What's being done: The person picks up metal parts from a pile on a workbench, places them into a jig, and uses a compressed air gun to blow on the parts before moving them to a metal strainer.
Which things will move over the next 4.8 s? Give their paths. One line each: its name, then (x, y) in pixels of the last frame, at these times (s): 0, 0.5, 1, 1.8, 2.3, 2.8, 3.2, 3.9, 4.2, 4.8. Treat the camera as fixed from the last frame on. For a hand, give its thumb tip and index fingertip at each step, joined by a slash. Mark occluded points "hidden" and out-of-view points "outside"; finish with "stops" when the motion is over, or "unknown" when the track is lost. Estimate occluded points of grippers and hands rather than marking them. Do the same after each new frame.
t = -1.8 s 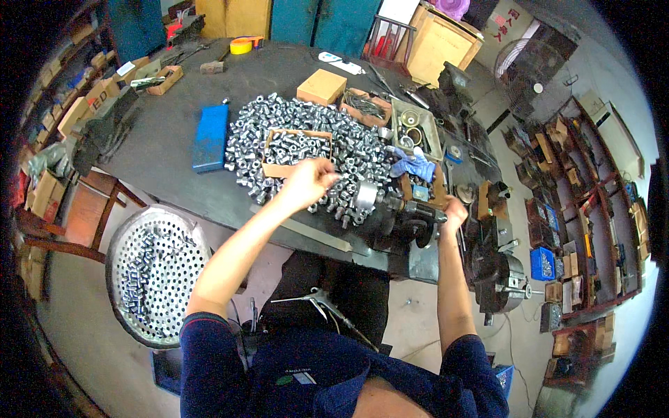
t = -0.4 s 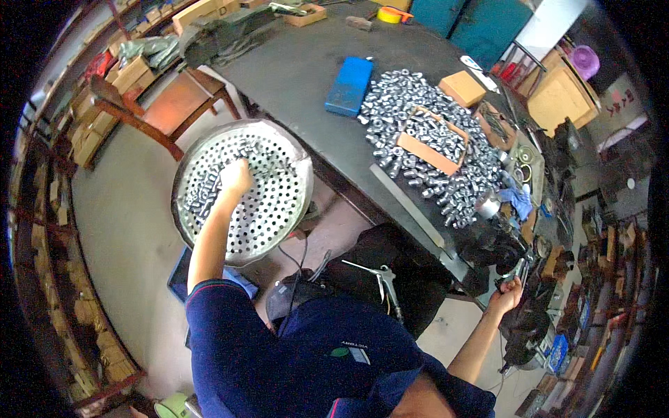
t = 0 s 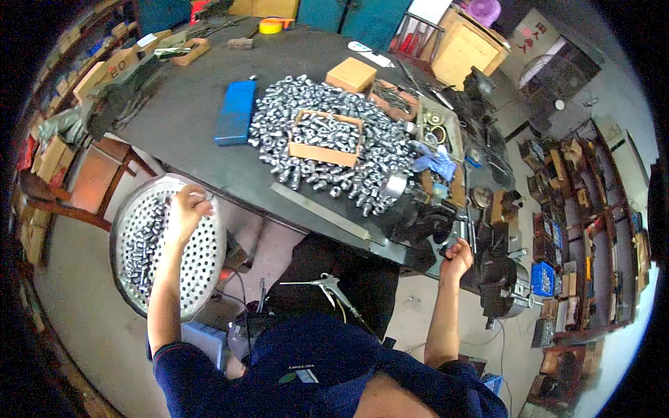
black jig crank handle: (445, 253) (444, 253) (471, 233) (448, 253) (464, 237) (460, 213) (455, 249) (450, 249) (451, 251) (445, 252)
small silver metal fitting: (207, 196) (381, 180) (383, 178) (382, 180) (379, 178) (349, 127) hidden hidden hidden hidden
small silver metal fitting: hidden hidden hidden hidden hidden hidden hidden hidden (160, 298) (381, 178)
left hand: (208, 205)/(206, 196) (381, 180)/(384, 176) (379, 179)/(380, 180) (385, 175)/(374, 181) (380, 173)/(367, 182) (351, 131)/(348, 126) (334, 116)/(335, 112) (153, 285)/(149, 282) (161, 302)/(158, 300) (375, 177)/(376, 175)
right hand: (465, 242)/(460, 238) (465, 243)/(459, 241) (494, 217)/(486, 214) (466, 238)/(459, 237) (495, 227)/(487, 223) (475, 200)/(471, 196) (485, 247)/(476, 242) (468, 241)/(464, 236) (468, 244)/(464, 239) (466, 245)/(460, 242)

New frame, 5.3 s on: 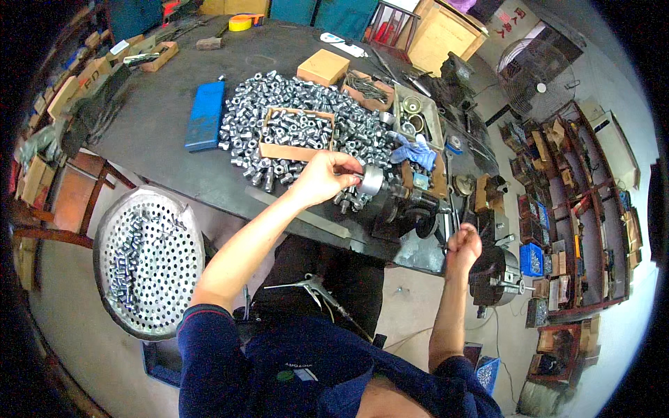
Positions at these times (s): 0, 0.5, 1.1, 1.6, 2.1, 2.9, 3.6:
black jig crank handle: (442, 240) (435, 227) (441, 208) (434, 228) (448, 238) (432, 239) (429, 242)
small silver metal fitting: (361, 177) (362, 175) (357, 174) (353, 156) (293, 117) hidden hidden
small silver metal fitting: hidden hidden hidden hidden hidden (140, 300) (348, 176)
left hand: (358, 178)/(361, 173) (363, 168)/(352, 177) (358, 166)/(346, 178) (352, 156)/(342, 159) (292, 125)/(290, 112) (140, 305)/(136, 304) (344, 178)/(345, 174)
right hand: (474, 227)/(465, 225) (449, 209)/(442, 207) (456, 186)/(452, 186) (444, 210)/(441, 211) (476, 230)/(470, 225) (452, 228)/(446, 224) (450, 233)/(444, 230)

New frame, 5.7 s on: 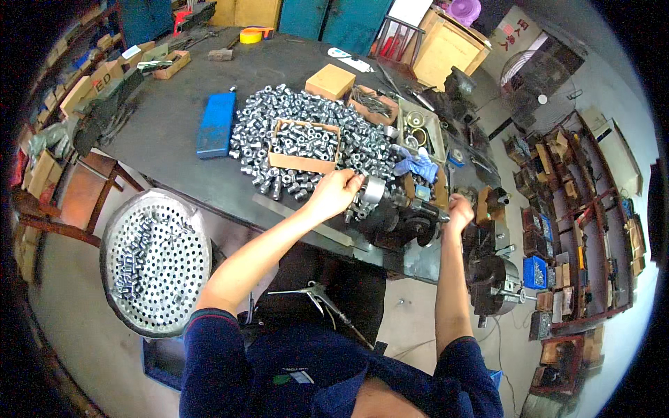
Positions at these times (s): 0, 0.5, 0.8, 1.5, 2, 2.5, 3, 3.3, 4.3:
black jig crank handle: (444, 217) (438, 234) (449, 218) (429, 248) (432, 248) (428, 249) (428, 253) (433, 256) (435, 253)
small silver metal fitting: (362, 185) (336, 162) hidden hidden hidden hidden hidden hidden hidden
small silver metal fitting: hidden hidden hidden hidden (174, 299) (262, 198) (359, 183) stops
left hand: (362, 177)/(353, 188) (330, 163)/(326, 164) (274, 142)/(275, 136) (148, 271)/(149, 266) (174, 302)/(170, 301) (258, 207)/(260, 195) (357, 183)/(359, 184) (359, 188)/(363, 185) (357, 179)/(349, 196)
right hand: (461, 201)/(456, 200) (444, 217)/(440, 215) (473, 202)/(466, 199) (448, 236)/(444, 233) (448, 238)/(444, 233) (448, 238)/(443, 236) (448, 242)/(442, 240) (457, 246)/(450, 244) (460, 240)/(452, 239)

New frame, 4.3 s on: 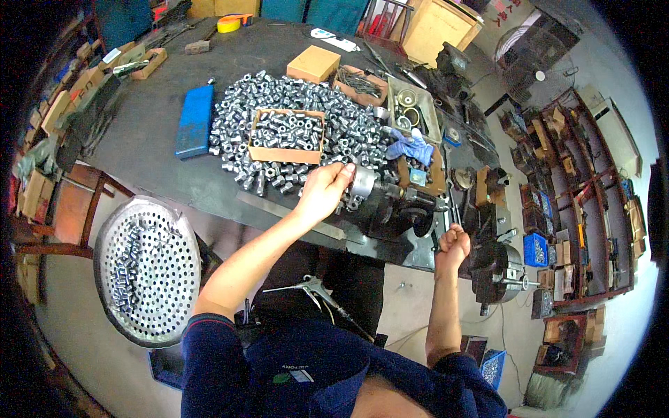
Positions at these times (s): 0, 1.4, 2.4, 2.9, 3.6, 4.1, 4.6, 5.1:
black jig crank handle: (436, 241) (444, 236) (431, 239) (428, 239) (429, 240) (446, 234) (434, 223) (427, 236)
small silver metal fitting: (351, 176) (245, 121) hidden hidden hidden hidden hidden hidden
small silver metal fitting: hidden hidden hidden (174, 206) (351, 176) stops
left hand: (350, 168)/(342, 185) (245, 122)/(245, 118) (157, 228)/(152, 226) (168, 200)/(170, 197) (347, 177)/(350, 172) (349, 177)/(351, 171) (354, 169)/(342, 181) (352, 170)/(340, 180)
right hand: (462, 228)/(453, 227) (476, 231)/(469, 225) (452, 228)/(446, 226) (451, 229)/(444, 226) (449, 231)/(444, 229) (480, 216)/(470, 215) (445, 210)/(441, 207) (448, 216)/(441, 217)

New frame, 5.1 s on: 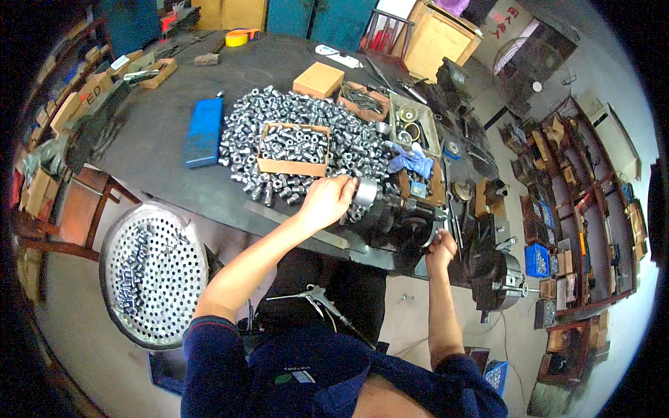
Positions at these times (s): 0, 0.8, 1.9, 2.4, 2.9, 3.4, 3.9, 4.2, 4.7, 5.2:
black jig crank handle: (428, 247) (432, 237) (430, 243) (429, 244) (428, 249) (452, 227) (429, 250) (434, 237) (436, 251) (438, 217)
small silver metal fitting: (354, 187) (329, 160) hidden hidden hidden hidden hidden hidden hidden hidden
small silver metal fitting: hidden hidden hidden (247, 206) (354, 188) (354, 189) (355, 188) (360, 187) (351, 187) (302, 157)
left hand: (355, 182)/(344, 192) (330, 160)/(321, 168) (156, 232)/(154, 233) (246, 204)/(248, 201) (351, 189)/(354, 185) (353, 182)/(348, 194) (354, 184)/(346, 189) (361, 182)/(351, 192) (347, 183)/(339, 190) (304, 163)/(304, 160)
right hand: (447, 227)/(440, 228) (446, 226)/(440, 228) (449, 229)/(444, 226) (447, 231)/(442, 229) (447, 236)/(442, 236) (478, 206)/(470, 203) (450, 232)/(443, 233) (448, 224)/(443, 222) (459, 237)/(453, 237) (453, 202)/(447, 199)

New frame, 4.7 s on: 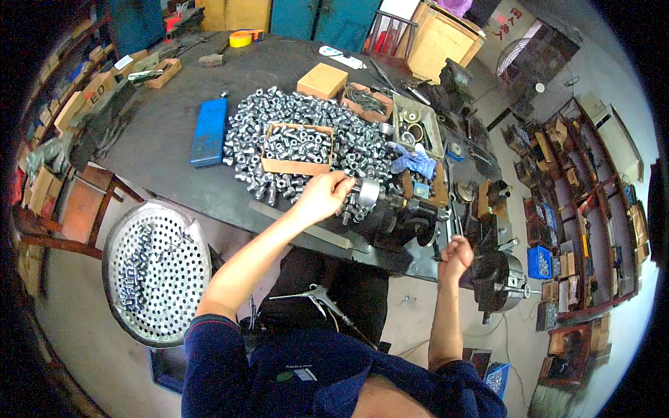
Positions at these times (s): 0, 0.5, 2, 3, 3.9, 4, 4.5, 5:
black jig crank handle: (438, 251) (441, 217) (430, 250) (443, 240) (445, 217) (440, 225) (431, 250) (450, 215)
small silver metal fitting: (354, 187) (306, 157) hidden hidden hidden hidden hidden hidden
small silver metal fitting: hidden hidden (171, 213) (359, 188) stops
left hand: (350, 182)/(342, 189) (307, 162)/(308, 160) (179, 217)/(175, 209) (356, 188)/(357, 187) (355, 181)/(345, 191) (357, 182)/(347, 191) (358, 182)/(344, 193) (354, 183)/(353, 191)
right hand: (462, 238)/(455, 237) (456, 202)/(449, 200) (451, 237)/(446, 235) (481, 223)/(470, 222) (452, 197)/(445, 196) (445, 211)/(440, 208) (449, 237)/(443, 236) (467, 200)/(464, 197)

